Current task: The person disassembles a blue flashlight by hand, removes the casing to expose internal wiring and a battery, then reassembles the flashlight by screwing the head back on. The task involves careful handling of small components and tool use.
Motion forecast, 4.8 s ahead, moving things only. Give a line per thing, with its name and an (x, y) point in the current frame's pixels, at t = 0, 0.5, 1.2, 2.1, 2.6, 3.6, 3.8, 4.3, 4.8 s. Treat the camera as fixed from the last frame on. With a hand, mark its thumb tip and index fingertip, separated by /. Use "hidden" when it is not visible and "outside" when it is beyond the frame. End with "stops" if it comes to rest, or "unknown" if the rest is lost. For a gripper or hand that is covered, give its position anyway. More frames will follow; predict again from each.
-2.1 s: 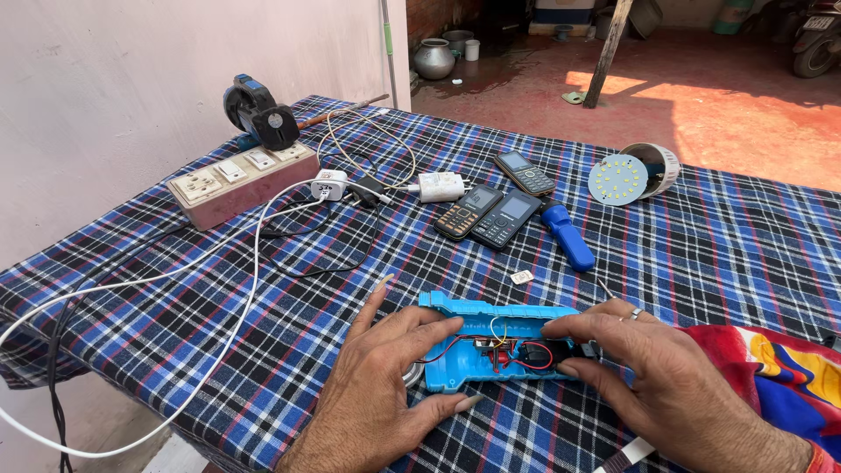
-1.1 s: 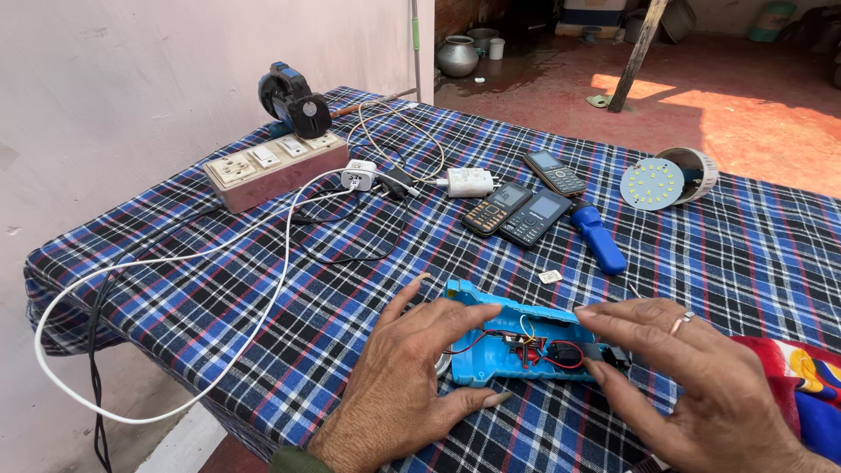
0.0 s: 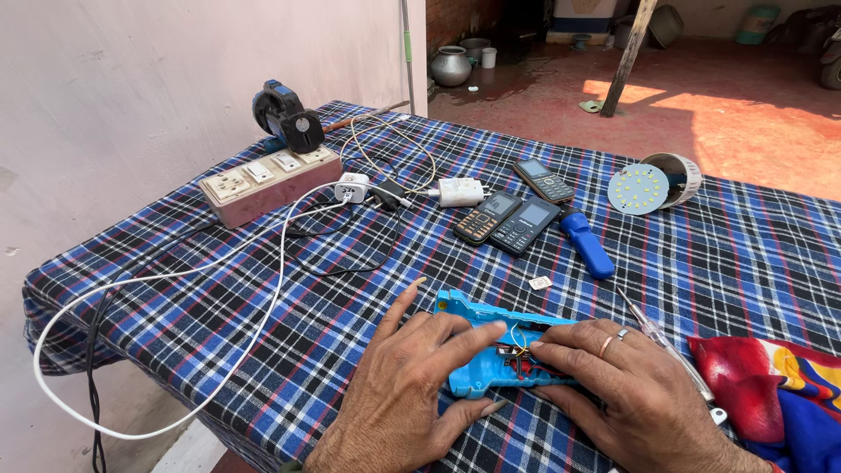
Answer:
light blue flashlight: (519, 348) (522, 350) (526, 349) (527, 349) (534, 341) (525, 345) (531, 343) (536, 348) (534, 359)
left hand: (493, 417)/(500, 334) (497, 417)/(498, 353) (497, 414)/(497, 348) (504, 396)/(496, 342) (499, 409)/(461, 309) (476, 343)/(459, 299) (478, 346)/(461, 301) (488, 378)/(469, 305) (488, 393)/(474, 329)
right hand: (545, 398)/(538, 348) (598, 301)/(575, 280) (587, 316)/(567, 292) (538, 347)/(539, 322) (584, 335)/(583, 313) (578, 352)/(579, 321) (582, 360)/(569, 297) (575, 377)/(553, 325) (565, 393)/(545, 336)

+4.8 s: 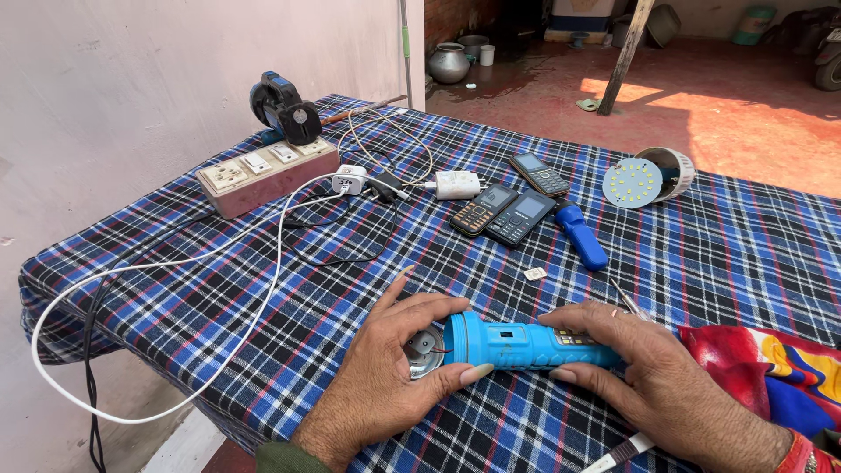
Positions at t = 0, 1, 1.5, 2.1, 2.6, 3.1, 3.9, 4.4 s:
light blue flashlight: (528, 344) (530, 343) (533, 347) (533, 347) (530, 342) (527, 336) (551, 326) (533, 318)
left hand: (483, 375)/(470, 315) (492, 403)/(474, 304) (483, 401)/(474, 315) (479, 405)/(472, 314) (486, 384)/(474, 305) (484, 372)/(477, 309) (551, 378)/(541, 287) (527, 333)/(513, 309)
right hand: (558, 378)/(540, 323) (589, 377)/(571, 323) (588, 382)/(565, 324) (582, 369)/(569, 327) (576, 382)/(553, 313) (590, 363)/(562, 304) (585, 363)/(568, 293) (595, 360)/(621, 275)

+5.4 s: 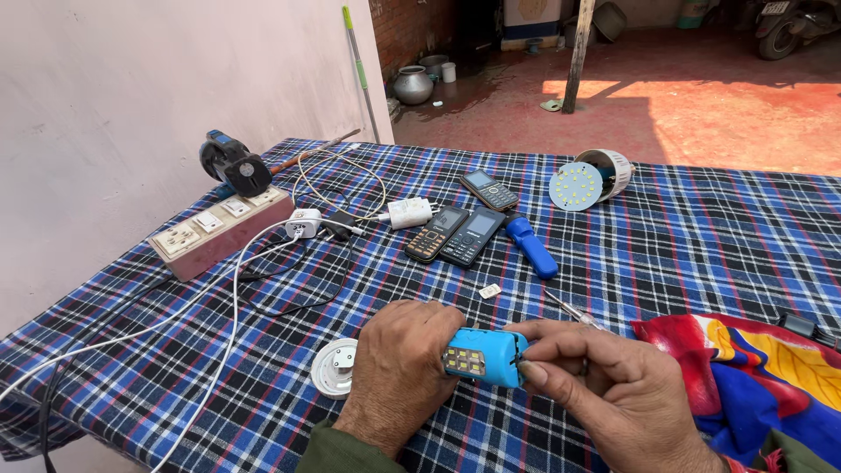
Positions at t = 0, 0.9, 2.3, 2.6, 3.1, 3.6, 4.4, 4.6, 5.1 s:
light blue flashlight: (467, 355) (476, 352) (477, 347) (474, 352) (478, 358) (473, 369) (476, 375) (475, 375) (487, 383)
left hand: (465, 343)/(453, 338) (465, 355)/(453, 339) (461, 385)/(434, 322) (461, 410)/(435, 329) (452, 395)/(450, 345) (457, 433)/(448, 342) (447, 434)/(434, 363) (456, 431)/(432, 368) (456, 404)/(450, 362)
right hand: (540, 376)/(527, 355) (512, 395)/(506, 332) (548, 324)/(531, 292) (548, 333)/(527, 302) (555, 353)/(531, 307) (534, 392)/(503, 329) (540, 396)/(522, 345) (540, 394)/(526, 345) (538, 397)/(541, 367)

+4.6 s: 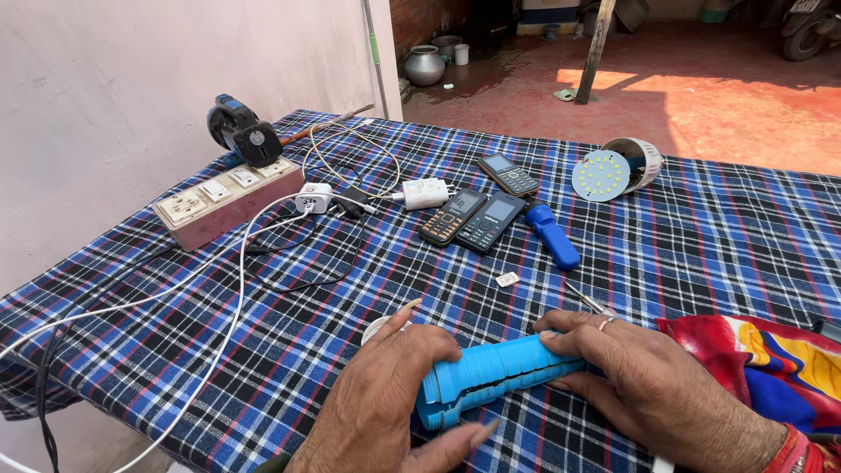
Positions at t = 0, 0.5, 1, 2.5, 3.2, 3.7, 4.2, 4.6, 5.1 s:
light blue flashlight: (499, 371) (511, 379) (506, 385) (500, 370) (513, 325) (505, 324) (497, 319) (497, 320) (494, 326)
left hand: (480, 428)/(456, 361) (481, 399)/(471, 355) (485, 448)/(465, 358) (480, 443)/(420, 297) (455, 398)/(389, 325) (509, 343)/(500, 331) (489, 328)/(484, 315) (486, 333)/(480, 311) (491, 336)/(478, 311)
right hand: (564, 393)/(553, 341) (564, 397)/(568, 365) (555, 403)/(523, 350) (536, 376)/(521, 345) (536, 361)/(541, 317) (518, 359)/(523, 311) (548, 329)/(531, 306) (545, 336)/(528, 310) (524, 344)/(519, 305)

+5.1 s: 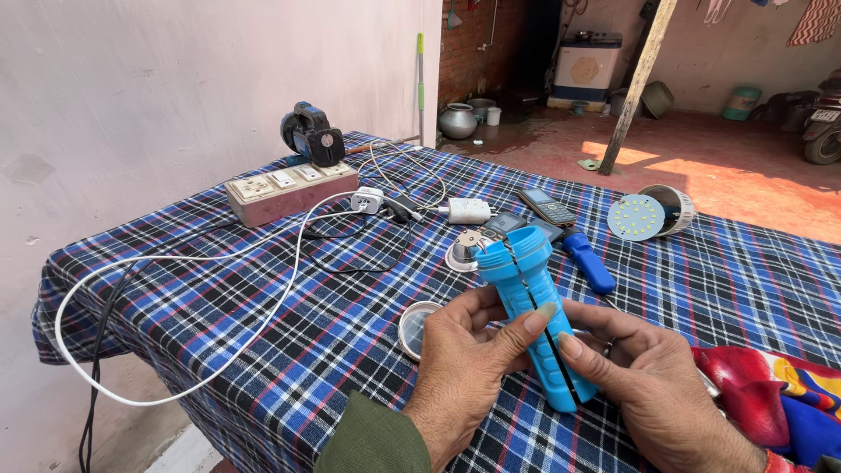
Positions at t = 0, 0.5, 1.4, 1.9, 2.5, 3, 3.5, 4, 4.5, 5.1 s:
light blue flashlight: (539, 318) (532, 315) (536, 312) (528, 312) (535, 309) (582, 347) (598, 359) (581, 349) (590, 359) (551, 323)
left hand: (543, 314)/(524, 302) (534, 310)/(520, 303) (532, 307)/(513, 294) (531, 306)/(510, 293) (559, 331)/(532, 300) (583, 367)/(573, 322) (573, 364)/(578, 294) (562, 366)/(561, 342) (572, 364)/(577, 318) (540, 342)/(539, 321)
right hand: (566, 339)/(559, 309) (576, 336)/(560, 319) (588, 326)/(560, 311) (576, 339)/(554, 317) (566, 348)/(559, 318) (583, 364)/(579, 315) (580, 359)/(578, 325) (563, 363)/(566, 313) (568, 358)/(573, 315) (757, 298)/(751, 278)

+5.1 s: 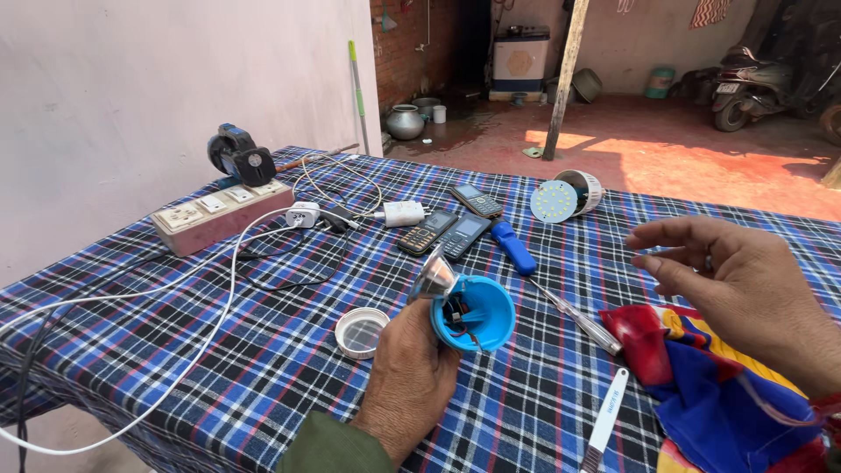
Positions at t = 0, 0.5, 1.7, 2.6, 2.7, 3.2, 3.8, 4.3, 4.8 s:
light blue flashlight: (470, 315) (458, 314) (481, 334) (483, 340) (485, 343) (475, 334) (488, 347) stops
clear-handled tester screwdriver: (578, 319) (570, 319) (503, 350) (490, 350) (492, 351) (513, 355) (516, 357) (530, 364) (556, 367)
left hand: (463, 335)/(460, 316) (452, 331)/(447, 323) (468, 338)/(463, 296) (468, 343)/(468, 295) (470, 343)/(470, 299) (490, 355)/(469, 295) (482, 349)/(479, 303) (482, 348)/(481, 305) (480, 351)/(483, 312)
right hand: (644, 267)/(641, 249) (584, 344)/(611, 342) (537, 369)/(553, 328) (522, 380)/(526, 342) (523, 385)/(523, 342) (540, 380)/(558, 349) (527, 378)/(533, 339) (532, 379)/(543, 344) (569, 376)/(586, 346)

